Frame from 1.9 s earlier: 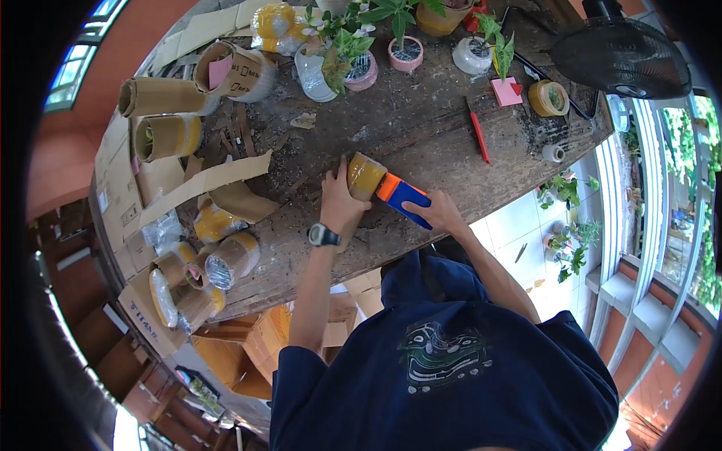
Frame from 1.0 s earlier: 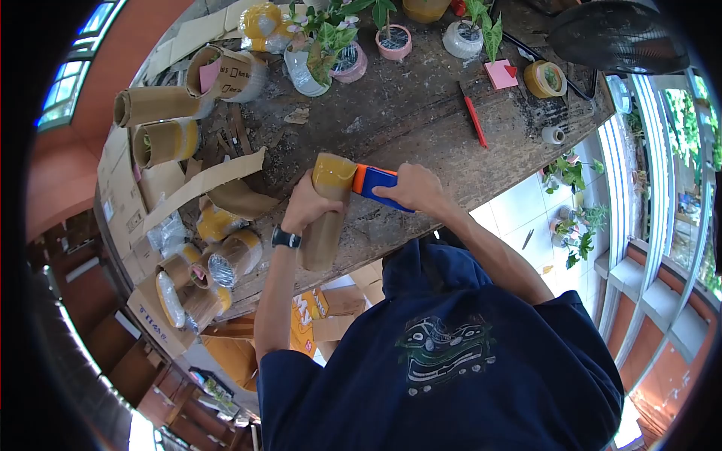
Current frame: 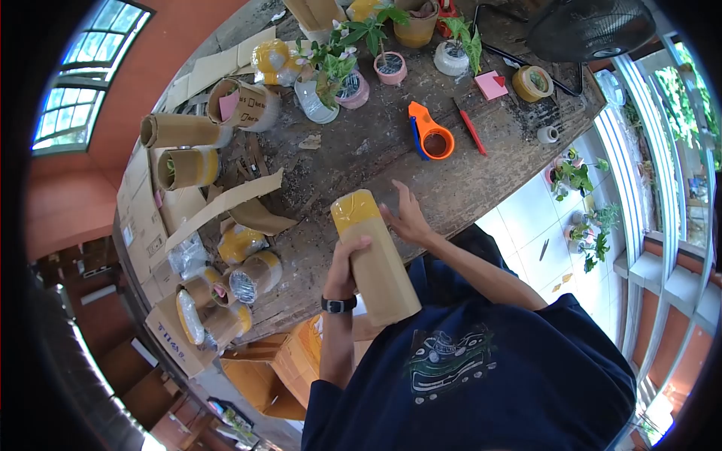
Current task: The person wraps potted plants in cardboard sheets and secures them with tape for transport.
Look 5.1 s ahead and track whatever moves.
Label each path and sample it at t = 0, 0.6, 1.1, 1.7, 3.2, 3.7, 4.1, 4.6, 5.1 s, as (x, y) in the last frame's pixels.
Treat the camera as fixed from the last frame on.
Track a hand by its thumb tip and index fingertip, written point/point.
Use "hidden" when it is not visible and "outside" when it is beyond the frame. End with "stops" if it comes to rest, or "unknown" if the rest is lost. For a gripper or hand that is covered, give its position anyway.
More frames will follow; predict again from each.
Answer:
cardboard tube with yellow-taped base: (375, 257) (371, 170) (452, 193) (444, 76) (424, 49) stops
long cardboard sheet: (229, 203) (229, 203) (229, 203) (229, 203) (229, 203) (226, 204) (241, 226) (360, 244) (380, 259)
left hand: (367, 239)/(376, 228) (366, 231)/(365, 216) (457, 261)/(462, 220) (416, 209)/(416, 207) (476, 265)/(481, 305) (233, 187)/(224, 215) (245, 243)/(211, 235) (349, 318)/(338, 294) (333, 320)/(333, 294)
right hand: (379, 211)/(394, 179) (391, 243)/(384, 189) (485, 223)/(428, 185) (449, 92)/(457, 51) (444, 118)/(459, 84) (484, 149)/(495, 124) (493, 172)/(497, 151) (376, 191)/(375, 178) (419, 163)/(434, 117)

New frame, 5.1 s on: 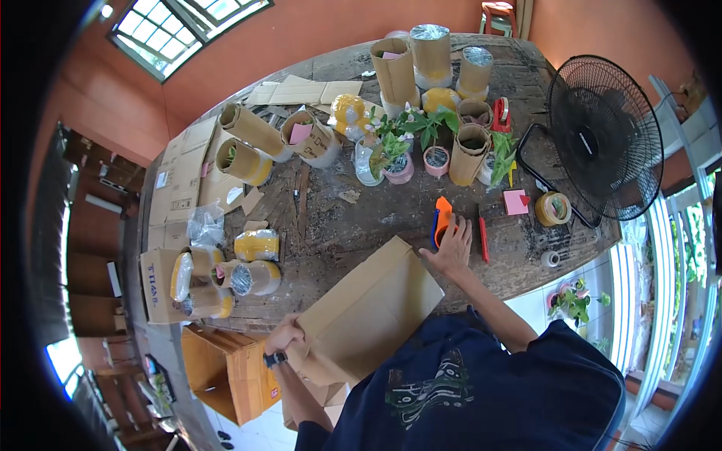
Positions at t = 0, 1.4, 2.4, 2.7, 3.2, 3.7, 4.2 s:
orange and blue tape dispenser: (441, 223) (509, 256) stops
long cardboard sheet: (363, 312) (389, 261) stops
leafy plant in white pot: (494, 167) (494, 167) (448, 268) (454, 274) (454, 268) (461, 262) (503, 197)
left hand: (302, 339)/(313, 320) (402, 285)/(381, 247) (402, 285)/(378, 246) unknown
right hand: (426, 249)/(453, 216) (494, 203)/(517, 179) (444, 281)/(460, 258) (448, 278)/(469, 262) (448, 270)/(468, 256) (455, 268)/(475, 248) (494, 194)/(517, 187)

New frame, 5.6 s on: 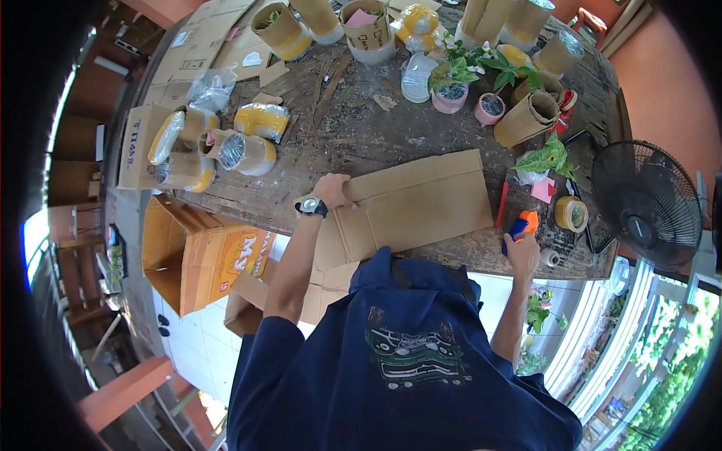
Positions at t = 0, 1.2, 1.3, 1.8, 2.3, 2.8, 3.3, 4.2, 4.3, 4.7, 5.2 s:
orange and blue tape dispenser: (521, 229) (519, 239) (514, 234) (524, 240) (462, 235) (365, 237) (354, 245) (348, 247) (348, 245) (373, 239) (436, 247)
long cardboard sheet: (400, 206) (381, 222) (379, 214) (387, 193) stops
left hand: (353, 208)/(346, 182) (331, 253)/(340, 241) (335, 247)/(344, 235) (338, 220)/(351, 203) (355, 230)/(348, 202) (337, 218)/(347, 210) (337, 232)/(348, 214) (330, 231)/(334, 208) (331, 228)/(334, 207) (354, 204)/(350, 183) (360, 183)/(372, 148)
right hand: (507, 236)/(518, 239) (502, 220)/(515, 208) (508, 228)/(524, 220) (507, 245)/(517, 251) (471, 247)/(468, 246) (386, 258)/(384, 250) (381, 267)/(380, 258) (366, 269)/(370, 258) (364, 268)/(370, 259) (386, 261)/(397, 252) (440, 265)/(446, 263)

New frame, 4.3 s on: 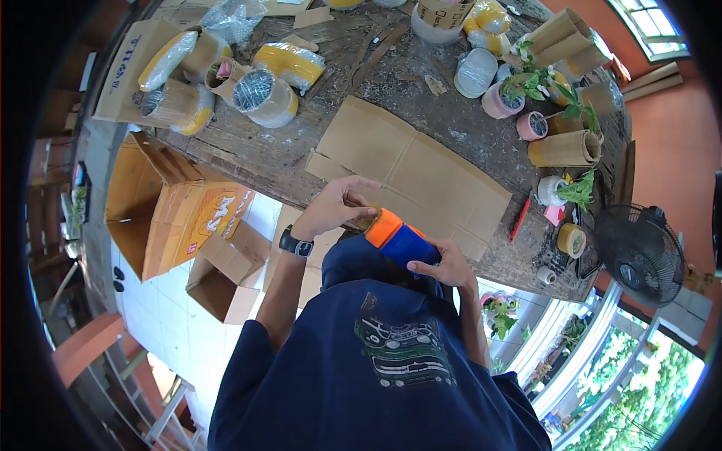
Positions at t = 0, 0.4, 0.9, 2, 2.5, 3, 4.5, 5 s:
orange and blue tape dispenser: (400, 239) (425, 236) (479, 255) (441, 250) (428, 251) (437, 248) (433, 215) (431, 215)
left hand: (374, 213)/(378, 187) (398, 189)/(396, 164) (392, 164)/(415, 130) (417, 212)/(425, 210) (403, 226)/(411, 219) (314, 158)/(315, 151) (321, 156)/(303, 121) (321, 156)/(301, 121)
right hand: (408, 266)/(409, 255) (429, 260)/(435, 252) (478, 272)/(479, 270) (448, 277)/(450, 264) (437, 278)/(438, 263) (443, 265)/(446, 263) (437, 231)/(448, 227) (435, 229)/(447, 227)

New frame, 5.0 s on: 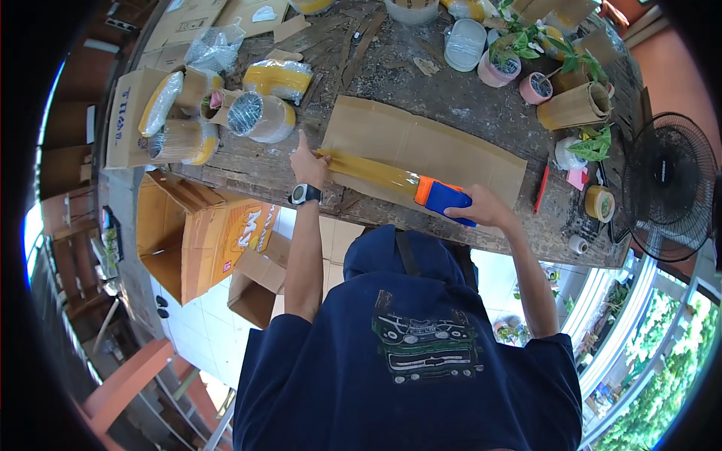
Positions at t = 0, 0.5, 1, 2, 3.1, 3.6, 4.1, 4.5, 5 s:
orange and blue tape dispenser: (444, 200) (446, 198) (449, 199) (431, 187) (502, 175) stops
left hand: (327, 160)/(300, 131) (326, 160)/(289, 136) (373, 151)/(364, 128) (396, 169)/(376, 118) (385, 152)/(379, 129) (365, 142)/(359, 131) (390, 177)/(383, 134) (349, 168)/(358, 136) (333, 166)/(362, 138)
right hand: (448, 214)/(462, 210) (449, 209)/(465, 208) (453, 208)/(466, 208) (419, 183)/(429, 178) (391, 147)/(408, 132) (414, 162)/(432, 148) (397, 182)/(423, 149) (401, 180)/(422, 140) (419, 189)/(426, 147)

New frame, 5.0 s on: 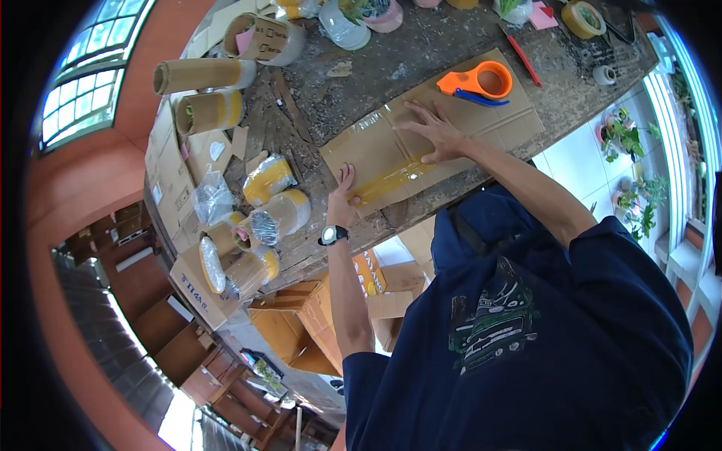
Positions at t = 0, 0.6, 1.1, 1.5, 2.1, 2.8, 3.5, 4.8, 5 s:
orange and blue tape dispenser: (477, 83) (477, 83) (478, 82) (540, 62) (563, 69) (558, 71) stops
long cardboard sheet: (430, 131) (430, 131) (430, 137) (382, 157) (407, 117) (416, 132) (417, 132) (411, 137) (411, 137)
red utility knife: (522, 58) (522, 58) (522, 58) (522, 58) (522, 58) (494, 114) (437, 120) (423, 99) (418, 97)
left hand: (355, 203)/(353, 165) (371, 184)/(342, 176) (375, 200)/(347, 204) (305, 243)/(315, 244) (356, 205)/(348, 184) (426, 160)/(377, 130) (358, 162)/(327, 158) (447, 163)/(402, 101) (447, 162)/(403, 99)
right hand: (427, 161)/(397, 128) (413, 184)/(391, 164) (489, 102)/(490, 86) (536, 89)/(545, 86) (530, 70)/(539, 53) (489, 113)/(489, 119) (437, 126)/(439, 121) (431, 117)/(422, 85) (428, 117)/(412, 87)

